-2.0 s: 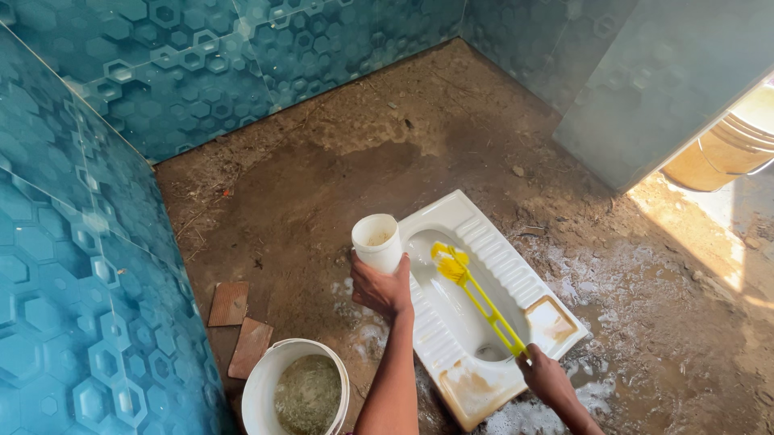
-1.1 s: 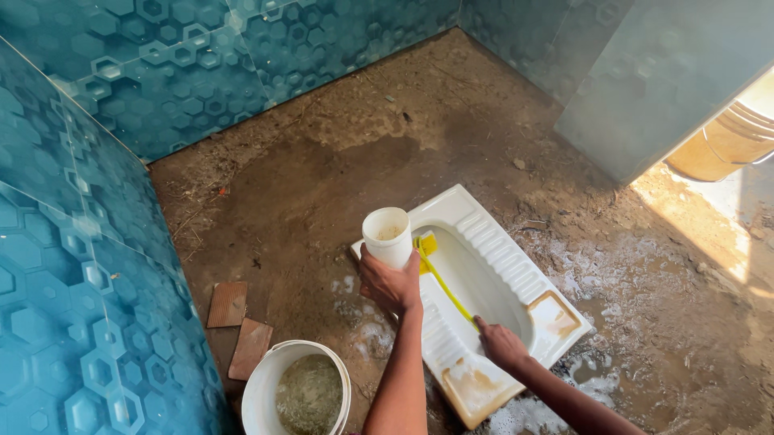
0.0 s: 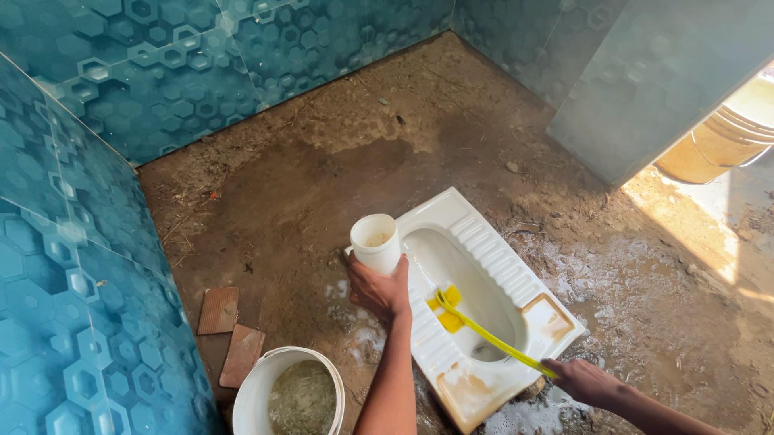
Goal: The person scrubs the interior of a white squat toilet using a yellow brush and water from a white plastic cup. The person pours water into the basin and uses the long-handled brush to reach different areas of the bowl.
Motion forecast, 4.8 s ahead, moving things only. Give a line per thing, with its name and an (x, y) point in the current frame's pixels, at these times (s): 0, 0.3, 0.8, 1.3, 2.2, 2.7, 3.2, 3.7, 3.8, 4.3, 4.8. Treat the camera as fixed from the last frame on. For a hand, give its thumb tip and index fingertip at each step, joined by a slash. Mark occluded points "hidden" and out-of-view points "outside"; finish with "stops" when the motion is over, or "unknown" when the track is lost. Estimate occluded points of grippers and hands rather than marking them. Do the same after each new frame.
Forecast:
white plastic cup: (376, 243) (370, 245) (385, 239) (389, 239) (383, 240) (384, 237) (390, 237) (381, 238) (384, 238) (392, 234) (398, 233)
yellow long-handled toilet brush: (484, 334) (481, 317) (463, 313) (453, 293) (435, 284) (491, 331) (444, 305) (455, 290) (439, 275) (488, 334) (439, 294)
left hand: (404, 257)/(351, 251) (400, 258)/(347, 255) (413, 254)/(361, 248) (418, 252)/(365, 248) (413, 253)/(360, 251) (415, 249)/(362, 247) (421, 251)/(368, 247) (410, 250)/(359, 249) (413, 250)/(362, 248) (421, 247)/(367, 244) (427, 246)/(376, 244)
right hand: (543, 376)/(532, 358) (537, 361)/(528, 343) (515, 357)/(505, 342) (499, 331)/(491, 322) (470, 323)/(469, 317) (552, 379)/(539, 363) (478, 351)/(481, 347) (491, 332)/(489, 320) (470, 311)/(473, 310) (543, 377)/(537, 371) (470, 329)/(474, 326)

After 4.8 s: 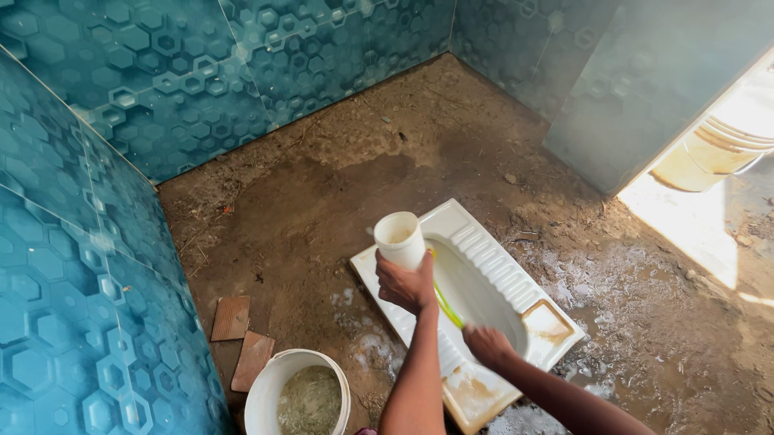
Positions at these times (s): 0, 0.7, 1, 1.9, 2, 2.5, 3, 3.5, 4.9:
white plastic cup: (400, 239) (386, 243) (391, 241) (382, 246) (380, 247) (384, 248) stops
yellow long-handled toilet brush: (441, 301) (446, 285) (468, 323) (489, 334) (489, 330) (440, 295) (450, 290) (483, 336) (440, 284)
left hand: (427, 252)/(379, 249) (415, 253)/(366, 252) (419, 253)/(370, 251) (412, 258)/(362, 257) (410, 259)/(360, 258) (412, 259)/(365, 258) (414, 260)/(364, 258) (411, 259)/(361, 257) (416, 259)/(367, 258)
right hand: (472, 335)/(476, 332) (477, 322)/(482, 319) (515, 365)/(511, 355) (542, 379)/(538, 368) (545, 374)/(544, 365) (475, 339)/(480, 339) (482, 333)/(484, 329) (516, 380)/(521, 374) (463, 328)/(465, 323)

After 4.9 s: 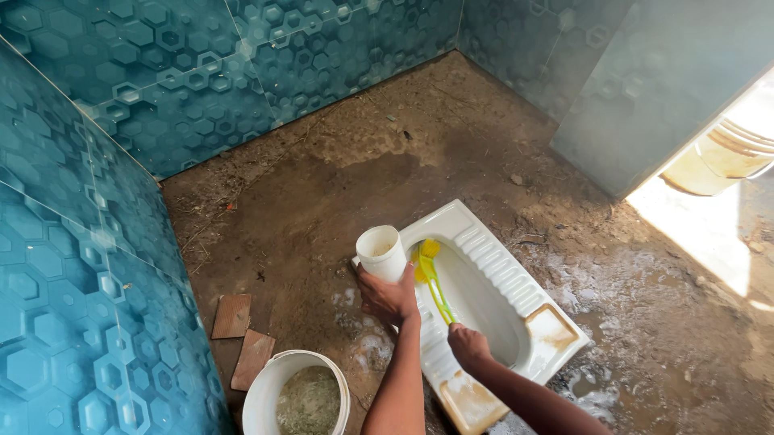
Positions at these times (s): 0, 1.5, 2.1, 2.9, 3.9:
white plastic cup: (381, 253) (396, 238) (335, 280) (301, 416) outside
yellow long-handled toilet brush: (435, 289) (470, 308) (331, 227) (247, 331) (240, 350)
left hand: (410, 264)/(362, 263) (418, 261)/(373, 236) (355, 310)/(296, 274) outside outside
right hand: (458, 333)/(461, 329) (499, 354)/(499, 359) (358, 268)/(357, 262) (311, 386)/(303, 344) (302, 418)/(299, 369)

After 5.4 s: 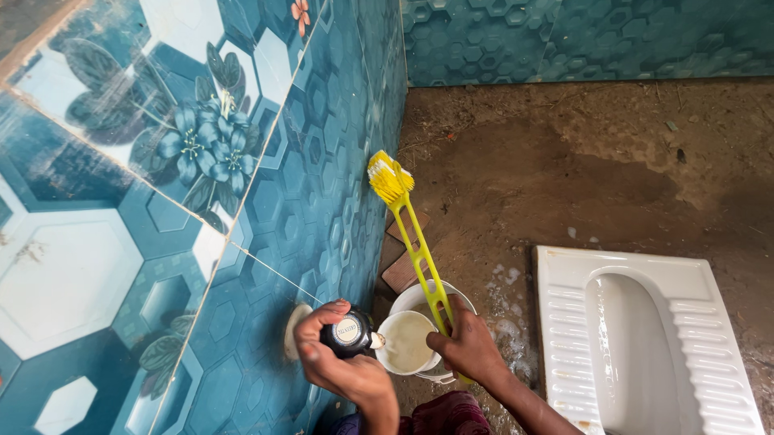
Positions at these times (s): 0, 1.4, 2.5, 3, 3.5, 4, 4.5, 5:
white plastic cup: (408, 342) (613, 346) (552, 276) (553, 295) (537, 355) (537, 240) (575, 269) (512, 295)
yellow long-handled toilet brush: (420, 255) (686, 293) (662, 415) (663, 418) (692, 424) (680, 419) (622, 394) (600, 424)
left hand: (306, 345)/(340, 318) (615, 383)/(614, 305) (578, 307)/(595, 264) (569, 333)/(601, 294) (541, 402)/(589, 363) (573, 264)/(593, 249) (585, 307)/(560, 244) (536, 318)/(497, 273)
right hand: (434, 338)/(443, 314) (654, 377)/(660, 350) outside outside outside outside outside outside

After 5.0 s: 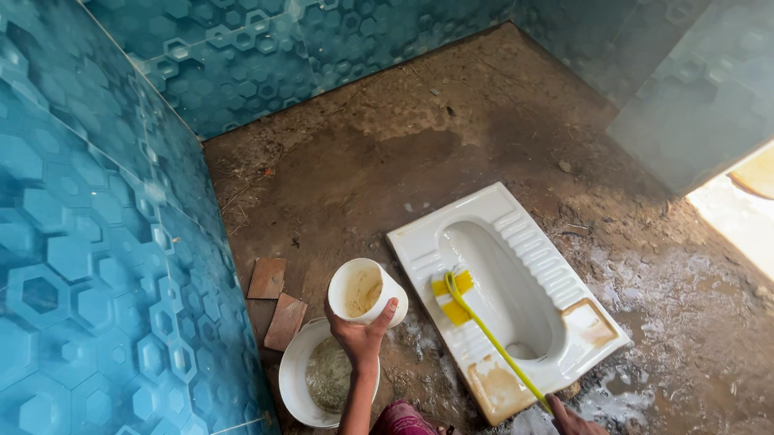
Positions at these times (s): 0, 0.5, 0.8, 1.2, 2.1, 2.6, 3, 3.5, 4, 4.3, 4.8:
white plastic cup: (366, 294) (362, 298) (358, 296) (362, 296) (363, 301) (359, 303) (361, 304) (358, 308) (375, 305) (357, 309) (367, 306)
yellow long-handled toilet brush: (493, 341) (458, 275) (490, 330) (487, 324) (505, 343) (479, 274) (467, 270) (496, 236) (459, 249) (492, 233) (496, 232)
left hand: (393, 302)/(347, 283) (388, 305)/(345, 288) (383, 304)/(340, 288) (388, 304)/(344, 286) (389, 308)/(344, 291) (385, 311)/(341, 293) (387, 312)/(341, 294) (383, 316)/(338, 296) (400, 316)/(352, 293) (384, 317)/(337, 297) (393, 315)/(345, 295)
right hand: (552, 413)/(543, 379) (505, 328)/(502, 318) (547, 395)/(546, 377) (551, 387)/(545, 367) (583, 399)/(576, 386) (529, 322)/(528, 314) (501, 329)/(502, 320) (523, 291)/(522, 279) (510, 285)/(510, 280) (516, 274)/(519, 268) (520, 273)/(523, 259)

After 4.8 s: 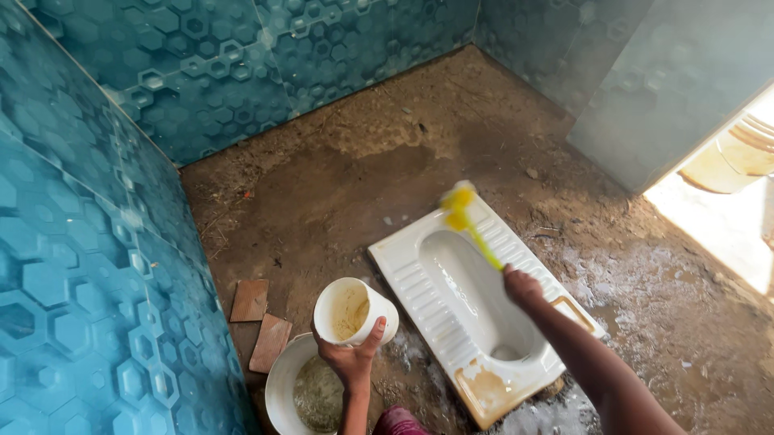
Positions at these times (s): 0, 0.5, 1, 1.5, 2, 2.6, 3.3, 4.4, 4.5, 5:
yellow long-handled toilet brush: (478, 238) (430, 262) (458, 270) (423, 277) (445, 293) (485, 328) (495, 336) (541, 291) (554, 303) (557, 294)
right hand: (503, 277)/(506, 262) (481, 301)/(475, 283) (499, 308)/(501, 303) (470, 321)/(465, 305) (503, 339)/(499, 330) (544, 368)/(544, 359) (552, 379)/(554, 369) (573, 354)/(578, 341) (590, 369)/(593, 362) (583, 351)/(585, 349)

